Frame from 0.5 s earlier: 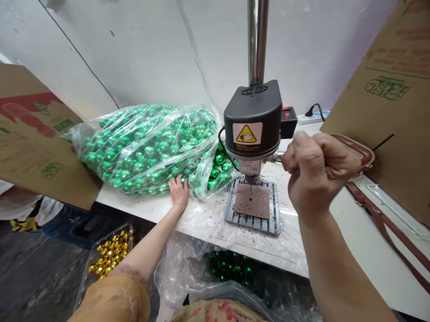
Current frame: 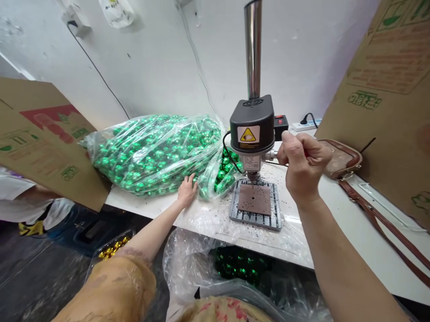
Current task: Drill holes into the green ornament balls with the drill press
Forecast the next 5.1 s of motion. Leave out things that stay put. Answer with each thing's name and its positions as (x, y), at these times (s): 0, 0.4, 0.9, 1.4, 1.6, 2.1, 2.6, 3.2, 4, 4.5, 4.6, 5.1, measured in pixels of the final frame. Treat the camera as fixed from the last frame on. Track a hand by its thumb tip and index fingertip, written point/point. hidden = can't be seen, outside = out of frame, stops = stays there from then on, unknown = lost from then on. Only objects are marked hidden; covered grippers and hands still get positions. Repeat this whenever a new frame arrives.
shiny green ornament ball: hidden hidden hidden hidden hidden hidden (227, 181) (228, 189) (238, 191) (247, 187) (248, 188) (250, 190)
metal drill press feed lever: (277, 156) (272, 159) (267, 156) (266, 156) (267, 154) (267, 157) (268, 158) (268, 157) (270, 155) stops
left hand: (195, 182)/(194, 174) (163, 186)/(147, 181) (179, 175)/(170, 169) (227, 189)/(233, 179) (225, 193)/(231, 188) (215, 202)/(222, 197) (230, 191)/(230, 185) (223, 180)/(230, 181) (242, 196)/(238, 182) (249, 191)/(248, 179) (250, 192)/(248, 181) (253, 194)/(251, 181)
right hand: (283, 133)/(287, 162) (283, 142)/(286, 167) (281, 143)/(287, 169) (277, 143)/(288, 168) (278, 141)/(289, 168) (282, 144)/(292, 168) (282, 143)/(292, 168) (285, 144)/(293, 168) (288, 141)/(289, 166) (283, 141)/(291, 165) (284, 140)/(292, 166) (284, 124)/(291, 153)

